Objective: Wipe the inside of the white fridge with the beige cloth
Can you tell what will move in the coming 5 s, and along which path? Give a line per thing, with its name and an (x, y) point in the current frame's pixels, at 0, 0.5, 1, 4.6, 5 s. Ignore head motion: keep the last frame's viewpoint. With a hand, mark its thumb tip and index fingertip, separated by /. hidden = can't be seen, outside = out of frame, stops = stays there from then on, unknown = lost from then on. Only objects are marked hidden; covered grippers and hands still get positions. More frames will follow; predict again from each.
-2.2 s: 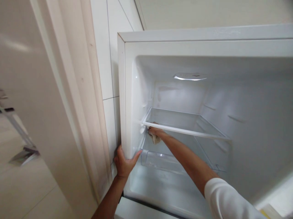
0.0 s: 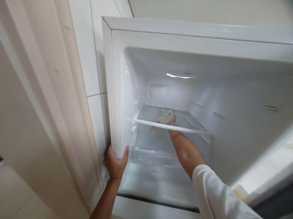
beige cloth: hidden hidden (183, 132) (153, 185) (165, 177)
left hand: (127, 147)/(111, 144) (128, 146)/(112, 143) (127, 145)/(112, 143) (126, 152)/(115, 145) outside/(136, 215)

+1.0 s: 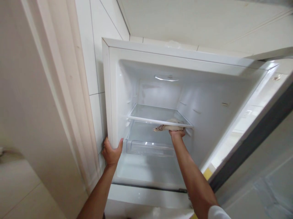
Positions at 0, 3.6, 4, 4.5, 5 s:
beige cloth: (170, 127) (142, 168) (151, 159) (148, 162) (133, 127)
left hand: (121, 138)/(107, 137) (120, 144)/(110, 138) (125, 191)/(128, 190) (155, 183)/(146, 155) (143, 137)/(111, 124)
right hand: (183, 126)/(176, 118) (148, 147)/(143, 148) (164, 147)/(162, 144) (160, 161)/(156, 149) (162, 165)/(160, 148)

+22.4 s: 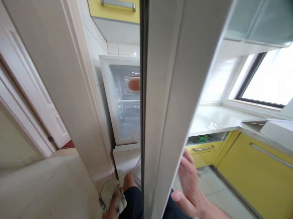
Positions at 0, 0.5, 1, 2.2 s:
beige cloth: hidden hidden (108, 202) (115, 183)
white upper fridge door: (174, 106) (139, 93) (139, 90) (146, 94)
right hand: (171, 196)/(180, 157) (137, 153)/(138, 136) (127, 137)/(122, 124) (124, 132)/(122, 118)

